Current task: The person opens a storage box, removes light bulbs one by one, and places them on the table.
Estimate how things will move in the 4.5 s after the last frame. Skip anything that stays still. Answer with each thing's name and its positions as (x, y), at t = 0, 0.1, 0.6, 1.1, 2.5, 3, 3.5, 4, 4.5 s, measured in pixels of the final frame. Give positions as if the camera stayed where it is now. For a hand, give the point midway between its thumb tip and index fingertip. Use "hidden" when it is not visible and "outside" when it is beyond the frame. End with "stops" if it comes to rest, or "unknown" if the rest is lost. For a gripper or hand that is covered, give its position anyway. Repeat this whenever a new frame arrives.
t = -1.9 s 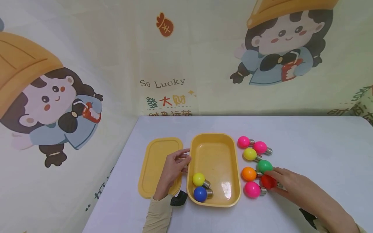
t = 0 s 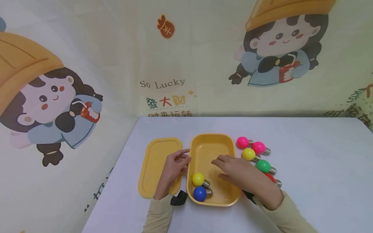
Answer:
yellow light bulb: (199, 180) (199, 180) (199, 180) (198, 180) (206, 173) (217, 168) (231, 164) (244, 160) (256, 156)
right hand: (217, 173) (214, 174) (203, 177) (199, 181) (205, 176) (216, 172) (232, 169) (245, 164) (255, 163)

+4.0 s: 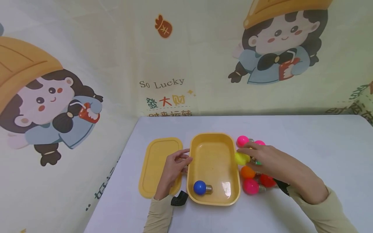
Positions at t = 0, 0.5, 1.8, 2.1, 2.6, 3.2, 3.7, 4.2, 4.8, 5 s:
yellow light bulb: (243, 159) (255, 155) (273, 155) (274, 157) stops
right hand: (244, 163) (255, 162) (274, 162) (274, 164) (274, 163) (256, 159) (236, 158) (221, 164) (203, 175) (200, 179)

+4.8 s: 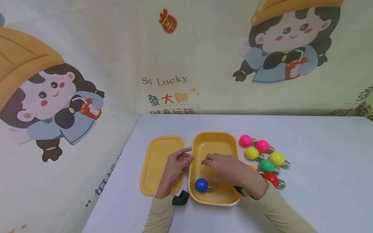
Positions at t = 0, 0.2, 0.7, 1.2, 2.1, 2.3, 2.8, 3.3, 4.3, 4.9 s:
blue light bulb: (203, 186) (203, 186) (201, 187) (199, 185) (208, 177) (213, 176) (231, 169) (248, 166) (276, 168) (284, 172)
right hand: (205, 175) (202, 179) (199, 187) (198, 190) (207, 181) (211, 181) (231, 175) (246, 175) (276, 176) (285, 178)

